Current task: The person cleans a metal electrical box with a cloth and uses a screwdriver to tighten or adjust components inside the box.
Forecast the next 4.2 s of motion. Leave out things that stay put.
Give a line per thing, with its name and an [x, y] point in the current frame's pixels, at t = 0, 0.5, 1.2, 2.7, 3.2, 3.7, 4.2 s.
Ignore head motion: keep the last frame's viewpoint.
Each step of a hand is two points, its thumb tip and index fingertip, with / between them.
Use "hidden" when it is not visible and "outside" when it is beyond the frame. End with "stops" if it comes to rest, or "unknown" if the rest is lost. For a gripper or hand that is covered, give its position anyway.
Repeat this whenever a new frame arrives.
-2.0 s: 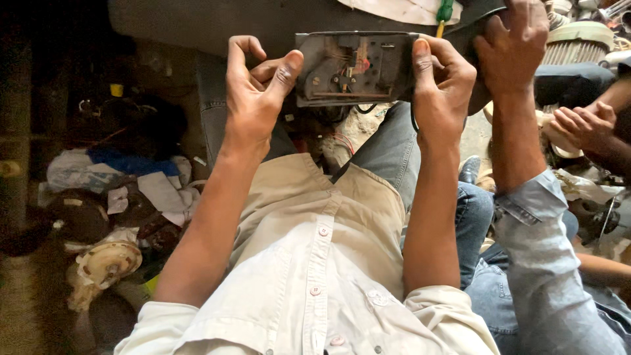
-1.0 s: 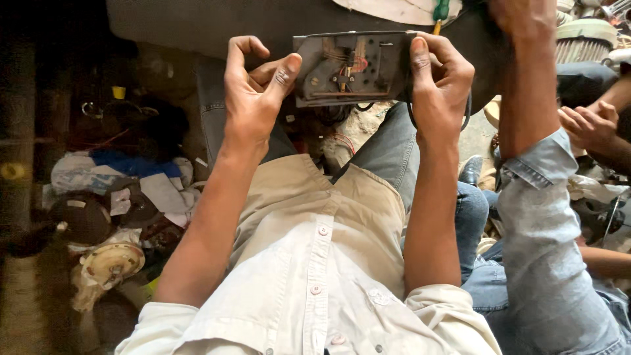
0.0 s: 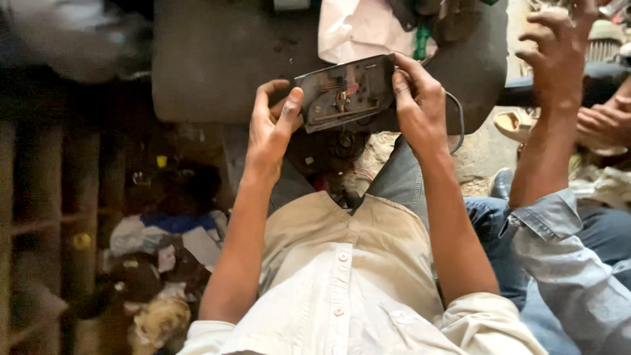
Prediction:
open metal electrical box: [347, 93] [350, 73] [352, 76] [350, 73] stops
left hand: [295, 93]/[284, 83] [300, 82]/[289, 78] stops
right hand: [395, 75]/[393, 54] [372, 102]/[402, 53] [371, 99]/[406, 54] [374, 95]/[414, 51] [369, 94]/[411, 49] stops

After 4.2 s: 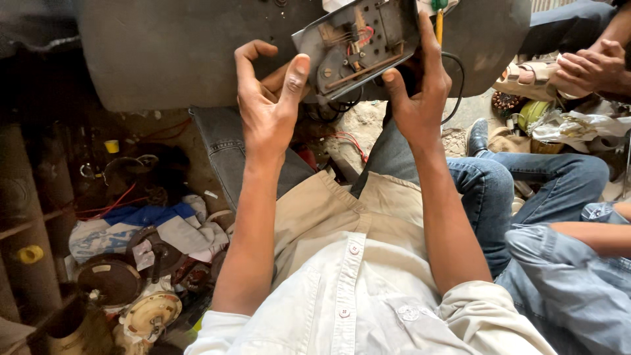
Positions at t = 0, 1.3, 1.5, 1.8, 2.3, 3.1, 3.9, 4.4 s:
open metal electrical box: [359, 45] [333, 52] [329, 52] [327, 51] [320, 50] [311, 44] [311, 54] [313, 53]
left hand: [303, 64]/[274, 53] [272, 66]/[261, 55] [269, 61]/[257, 51] [284, 55]/[255, 45] [268, 66]/[247, 51] [263, 66]/[246, 58] [268, 76]/[245, 68] [279, 79]/[255, 66]
right hand: [381, 72]/[425, 19] [371, 76]/[394, 39] [368, 81]/[384, 45] [367, 82]/[382, 50] [353, 81]/[365, 48] [350, 74]/[361, 49] [362, 74]/[361, 45] [358, 69]/[359, 55]

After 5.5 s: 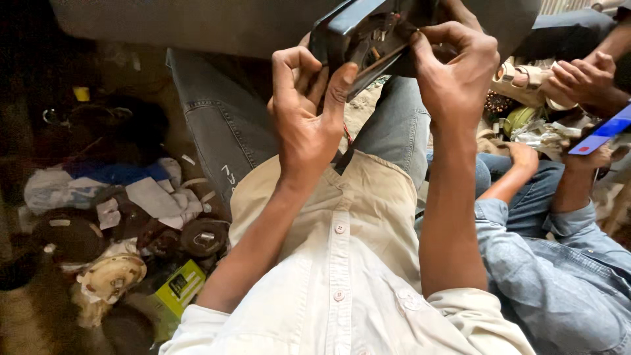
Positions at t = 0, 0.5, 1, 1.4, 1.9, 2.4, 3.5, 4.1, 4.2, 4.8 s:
open metal electrical box: [367, 41] [389, 27] [398, 36] [404, 29] [364, 14] outside outside outside outside outside
green-handled screwdriver: outside outside outside outside outside outside outside [437, 4] [446, 5] [569, 18]
left hand: [351, 70]/[319, 72] [365, 78]/[330, 78] [372, 101]/[333, 89] [367, 108]/[353, 63] [322, 52]/outside outside outside outside outside [301, 4]/outside
right hand: [418, 35]/[424, 27] [429, 30]/[431, 28] [426, 39]/[431, 39] [431, 38]/[429, 37] [432, 18]/outside [407, 26]/outside [442, 8]/outside outside outside [546, 23]/outside

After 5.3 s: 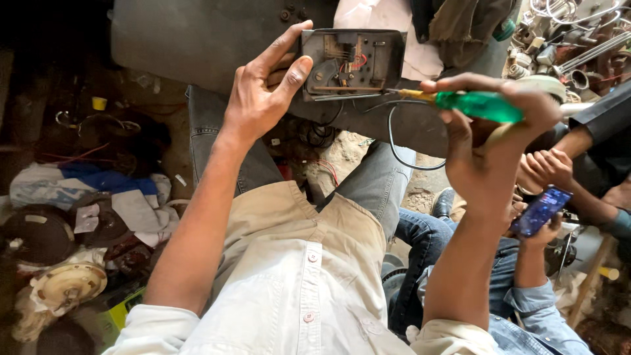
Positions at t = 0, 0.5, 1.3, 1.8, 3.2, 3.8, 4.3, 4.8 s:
open metal electrical box: [352, 63] [350, 60] [349, 54] [346, 56] [364, 78] [370, 71] [367, 77] [368, 78]
green-handled screwdriver: [452, 101] [429, 124] [443, 149] [520, 122] [462, 56] [465, 66] stops
left hand: [309, 64]/[304, 22] [308, 60]/[301, 22] [303, 54]/[296, 13] [300, 55]/[287, 14] [359, 102]/[306, 55] [332, 80]/[305, 54] [338, 87]/[305, 56] [341, 88]/[307, 58]
right hand: [448, 106]/[505, 91] [436, 139]/[464, 140] [440, 160]/[462, 183] [513, 128]/[545, 162] [467, 56]/[497, 57] [476, 80]/[498, 63] [384, 117]/[403, 67] [387, 108]/[406, 68]

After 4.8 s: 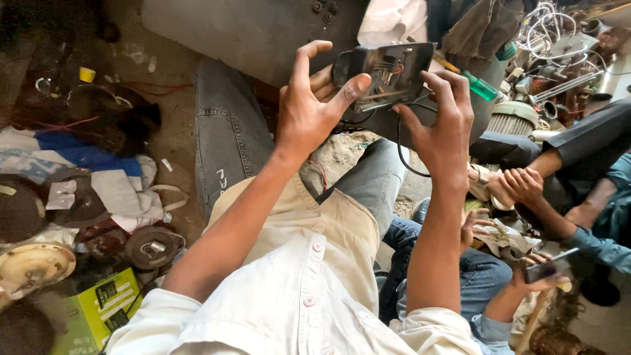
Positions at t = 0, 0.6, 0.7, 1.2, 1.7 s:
left hand: [363, 80]/[330, 47] [364, 80]/[330, 50] [363, 79]/[330, 51] [352, 70]/[325, 50] [353, 66]/[333, 32]

